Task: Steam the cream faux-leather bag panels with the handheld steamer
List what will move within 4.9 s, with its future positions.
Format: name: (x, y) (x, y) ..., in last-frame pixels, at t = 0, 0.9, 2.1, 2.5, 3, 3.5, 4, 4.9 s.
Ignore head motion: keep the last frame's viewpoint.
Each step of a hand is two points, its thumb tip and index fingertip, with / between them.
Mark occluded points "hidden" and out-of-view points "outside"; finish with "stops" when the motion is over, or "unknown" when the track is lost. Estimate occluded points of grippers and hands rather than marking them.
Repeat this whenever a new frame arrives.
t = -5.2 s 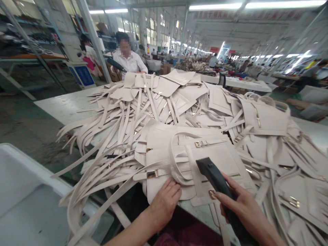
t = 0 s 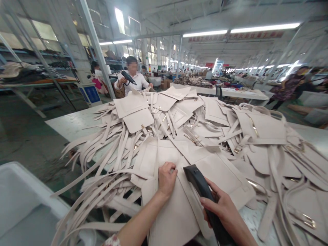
black handheld steamer: (205, 195) (198, 189) (237, 214) (202, 191) (258, 225) (259, 244) (244, 223) (225, 189)
cream bag panel with straps: (192, 191) (189, 189) (194, 194) (193, 195) (169, 191) (166, 190) (167, 188) (168, 186)
left hand: (176, 171)/(178, 169) (175, 176)/(180, 176) (179, 168)/(181, 165) (180, 173)/(181, 170) (166, 158)/(168, 157) (210, 211)/(212, 191) unknown
right hand: (200, 197)/(201, 177) (193, 187)/(192, 170) (239, 231)/(232, 201) (197, 188)/(193, 169) (265, 238)/(260, 215) outside/(257, 233) (244, 228)/(240, 209) unknown

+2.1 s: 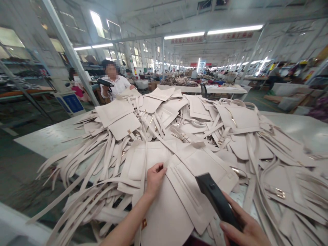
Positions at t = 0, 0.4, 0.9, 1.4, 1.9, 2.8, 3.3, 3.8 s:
black handheld steamer: (218, 202) (186, 187) (237, 208) (240, 225) (227, 209) (209, 181) (201, 168) (202, 176)
cream bag panel with straps: (182, 191) (181, 193) (158, 193) (155, 192) (156, 190) stops
left hand: (167, 168)/(169, 165) (167, 173)/(169, 170) (153, 160)/(156, 159) (198, 205)/(199, 185) unknown
right hand: (217, 217)/(215, 191) (181, 185)/(178, 167) (241, 219)/(240, 199) (245, 238)/(239, 216) (225, 214)/(224, 197) unknown

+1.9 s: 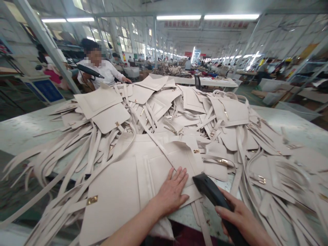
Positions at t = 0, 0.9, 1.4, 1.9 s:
black handheld steamer: (216, 200) (201, 174) (193, 162) (193, 169)

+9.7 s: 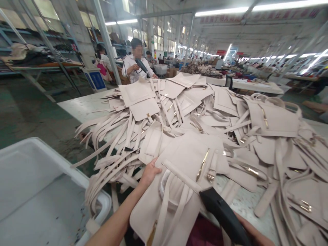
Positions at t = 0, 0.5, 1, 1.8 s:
black handheld steamer: hidden hidden (180, 182) (246, 181)

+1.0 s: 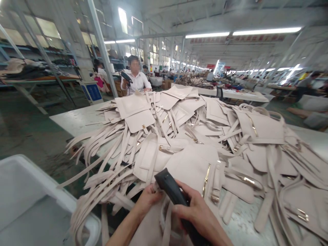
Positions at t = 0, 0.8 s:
black handheld steamer: (177, 198) (244, 193)
right hand: (178, 210)/(173, 181) (239, 191)/(241, 181)

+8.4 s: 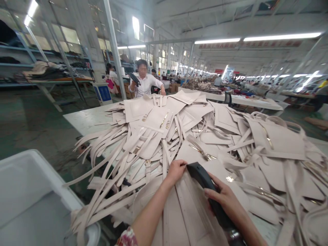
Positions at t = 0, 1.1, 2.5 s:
black handheld steamer: (209, 190) (216, 194) (201, 199)
cream bag panel with straps: (197, 202) (197, 202) (194, 208)
left hand: (184, 168)/(190, 167) (186, 173)/(191, 173) (184, 189)/(187, 190)
right hand: (206, 189)/(205, 172) (216, 199)/(211, 180) (198, 201)/(195, 181)

